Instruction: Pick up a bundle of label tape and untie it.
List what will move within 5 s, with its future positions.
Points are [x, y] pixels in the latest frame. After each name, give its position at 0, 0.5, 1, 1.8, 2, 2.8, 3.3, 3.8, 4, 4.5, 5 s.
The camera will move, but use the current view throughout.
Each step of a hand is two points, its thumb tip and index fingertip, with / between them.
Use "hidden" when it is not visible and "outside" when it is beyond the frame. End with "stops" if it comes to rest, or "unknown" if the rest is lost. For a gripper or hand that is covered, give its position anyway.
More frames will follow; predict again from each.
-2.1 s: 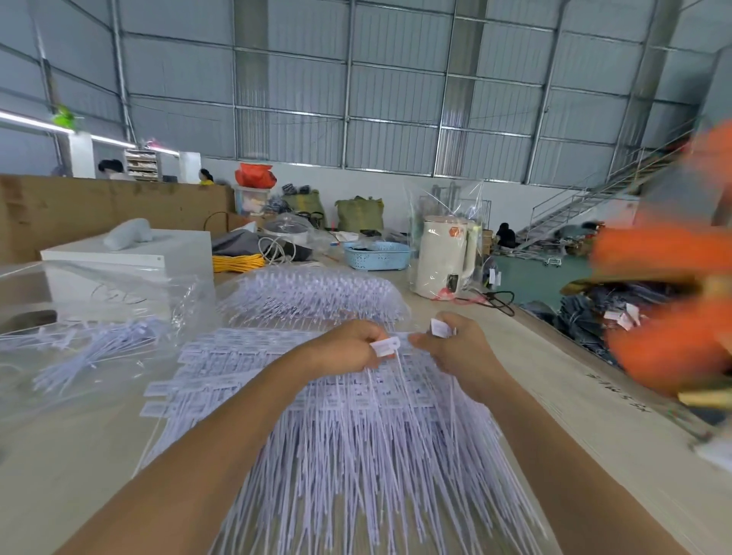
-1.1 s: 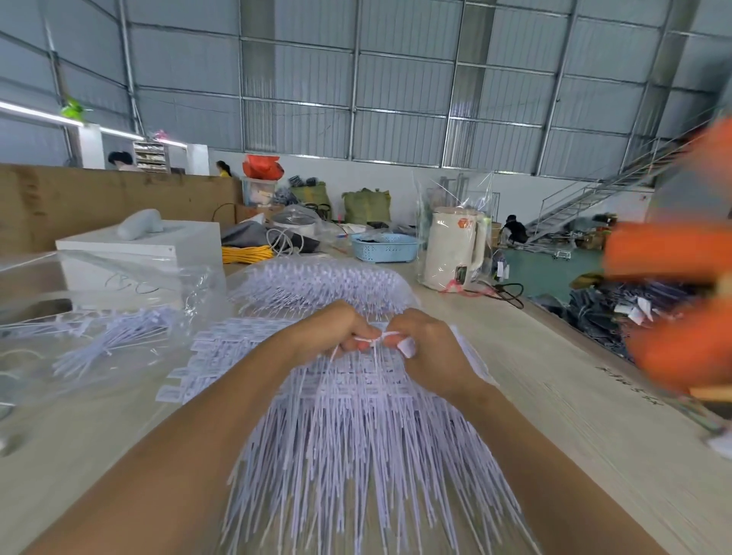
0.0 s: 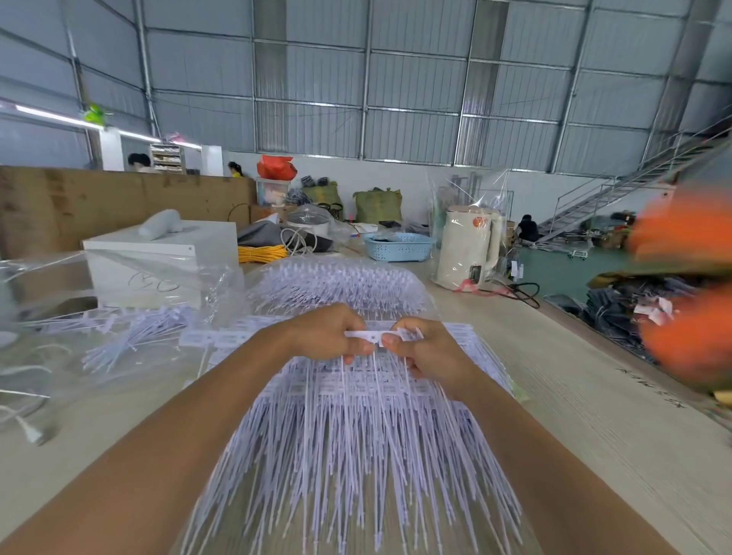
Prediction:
bundle of white label tags: [375, 341] [380, 339] [390, 339] [386, 339] [389, 338] [436, 307] [384, 320] [184, 346] [96, 331] [161, 315] [152, 321]
left hand: [374, 344]/[361, 359] [372, 329]/[357, 341] [366, 345]/[385, 355] [381, 336]/[368, 356] [376, 334]/[365, 353] [390, 327]/[377, 342] [381, 323]/[382, 344] [168, 362]/[183, 374] [65, 348]/[81, 357] [146, 334]/[147, 330] [161, 312]/[153, 303]
right hand: [381, 334]/[392, 344] [393, 333]/[388, 341] [401, 331]/[424, 334] [380, 336]/[394, 337] [381, 341]/[394, 342] [420, 263]/[426, 270] [385, 277]/[396, 277] [177, 314]/[196, 300] [146, 340]/[163, 315] [238, 325]/[231, 334] [222, 338]/[210, 338]

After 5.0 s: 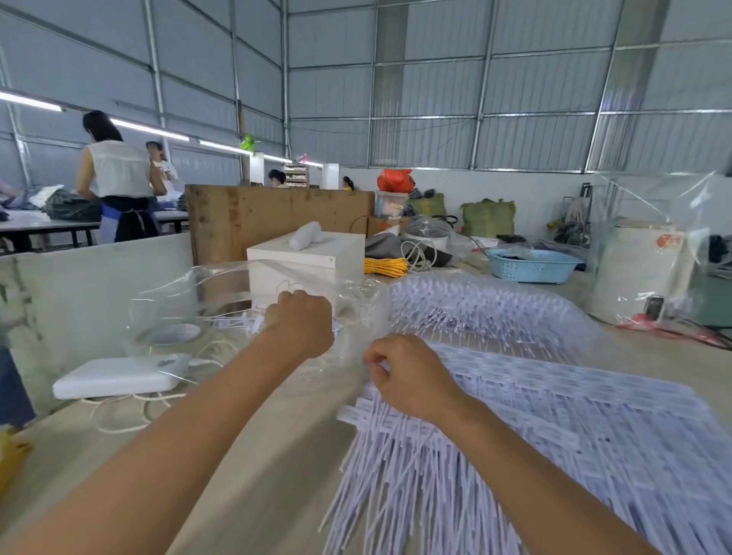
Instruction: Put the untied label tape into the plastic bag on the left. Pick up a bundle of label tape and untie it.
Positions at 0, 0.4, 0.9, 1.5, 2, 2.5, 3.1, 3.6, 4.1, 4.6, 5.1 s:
bundle of white label tags: hidden [500, 410] [556, 405] [599, 404] [599, 399] [596, 403] [599, 398] [594, 400] [604, 406] [603, 411] [593, 412]
left hand: [317, 323]/[309, 312] [488, 411]/[493, 389] [547, 400]/[557, 378] [614, 393]/[580, 411] [606, 383]/[596, 396] [581, 413]/[606, 410] [601, 396]/[589, 415] [598, 385]/[590, 406] [582, 419]/[609, 414] [597, 406]/[587, 426] [586, 400]/[574, 414]
right hand: [375, 359]/[361, 356] [534, 399]/[518, 400] [603, 418]/[585, 424] [612, 400]/[618, 408] [625, 386]/[626, 399] [604, 393]/[654, 409] [607, 396]/[618, 409] [639, 388]/[642, 402] [595, 381]/[617, 398] [602, 402]/[625, 416] [590, 403]/[607, 417]

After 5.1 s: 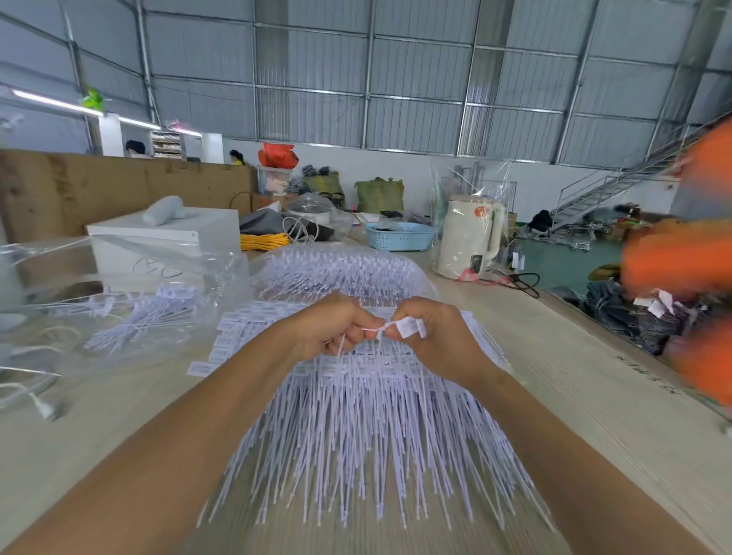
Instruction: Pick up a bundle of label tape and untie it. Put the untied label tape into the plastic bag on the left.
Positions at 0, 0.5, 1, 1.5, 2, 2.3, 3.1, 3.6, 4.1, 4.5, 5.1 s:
bundle of white label tags: [387, 333] [384, 333] [393, 328] [394, 329] [424, 324] [414, 308] [400, 321] [190, 307] [115, 307] [137, 309] [137, 309]
left hand: [384, 326]/[372, 336] [361, 349]/[378, 346] [384, 323]/[373, 341] [383, 312]/[373, 327] [379, 291]/[364, 314] [392, 281]/[389, 293] [397, 332]/[396, 350] [170, 316]/[166, 345] [72, 329]/[75, 340] [118, 336]/[111, 330] [250, 308]/[243, 314]
right hand: [387, 328]/[395, 335] [386, 325]/[404, 324] [388, 321]/[391, 331] [388, 324]/[391, 329] [413, 297]/[417, 310] [400, 273]/[403, 293] [406, 265]/[408, 275] [307, 330]/[320, 318] [178, 346]/[171, 351] [168, 356]/[159, 363] [264, 332]/[262, 345]

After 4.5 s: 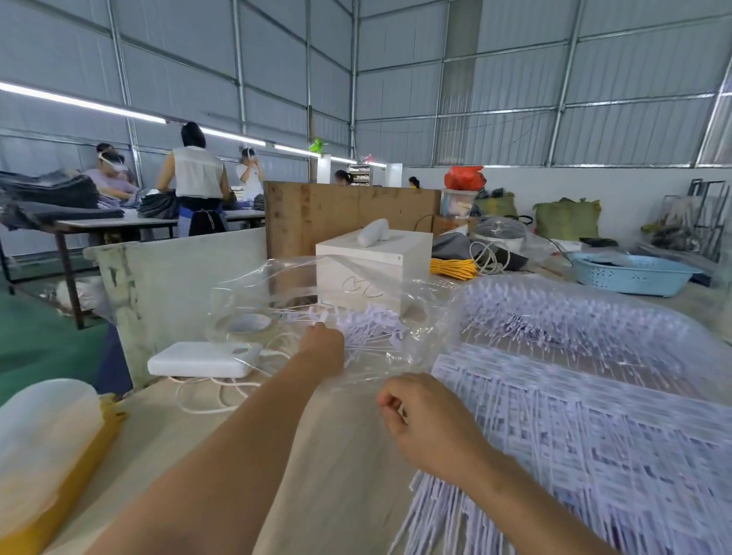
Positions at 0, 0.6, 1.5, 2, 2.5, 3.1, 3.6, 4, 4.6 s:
bundle of white label tags: hidden hidden [676, 412] [685, 418] outside outside outside outside outside
left hand: [332, 351]/[326, 342] [490, 361]/[487, 371] outside/[703, 394] outside/[698, 425] outside outside outside outside outside
right hand: [385, 394]/[375, 398] [506, 399]/[503, 416] outside outside outside outside outside outside outside

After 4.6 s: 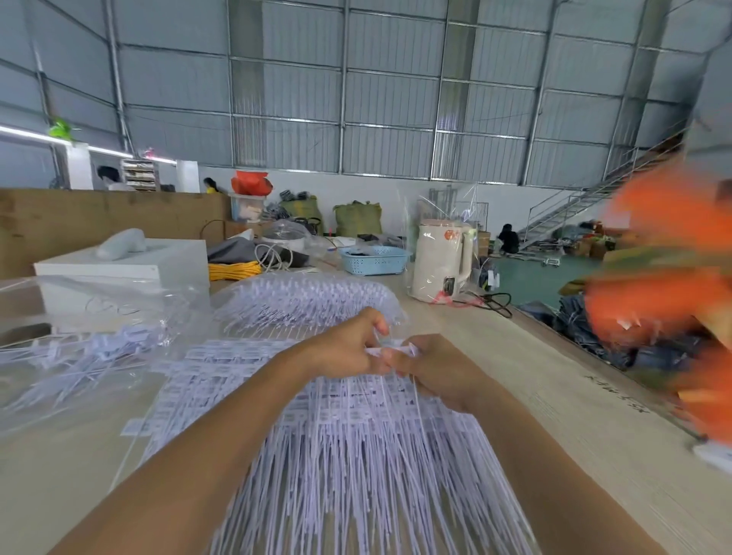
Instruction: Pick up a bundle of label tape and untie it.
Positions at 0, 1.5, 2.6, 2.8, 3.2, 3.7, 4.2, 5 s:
bundle of white label tags: [383, 356] [377, 357] [364, 354] [381, 354] [372, 356] stops
left hand: [392, 369]/[391, 336] [376, 365]/[379, 337] [369, 342]/[363, 358] [367, 363]/[382, 361] [382, 369]/[372, 333] [369, 341]/[360, 360] [366, 351]/[347, 364] [374, 370]/[370, 330]
right hand: [379, 347]/[394, 364] [372, 346]/[374, 355] [410, 337]/[417, 351] [381, 336]/[398, 340] [371, 348]/[367, 355] [371, 342]/[373, 350] [400, 338]/[406, 348] [369, 346]/[373, 357]

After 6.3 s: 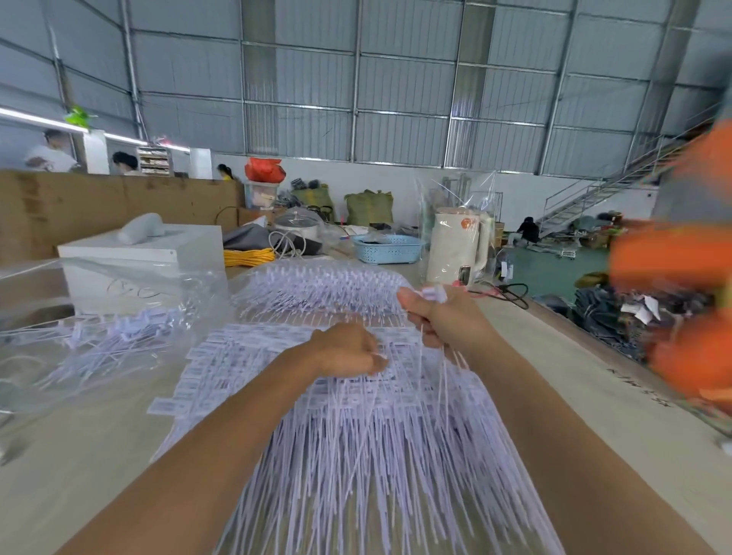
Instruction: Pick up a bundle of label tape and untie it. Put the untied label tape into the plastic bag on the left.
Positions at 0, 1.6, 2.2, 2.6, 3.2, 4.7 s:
bundle of white label tags: [438, 323] [26, 324] [90, 328] [90, 328] hidden hidden
bundle of white label tags: hidden hidden hidden [289, 340] [364, 356] [377, 336]
left hand: [387, 364]/[374, 373] [46, 330]/[46, 331] [119, 339]/[118, 329] [262, 342]/[270, 346] [357, 350]/[348, 348] [373, 339]/[392, 334]
right hand: [396, 292]/[411, 310] [112, 353]/[108, 352] [204, 338]/[199, 346] [306, 333]/[298, 340] [397, 348]/[390, 348] [374, 327]/[384, 337]

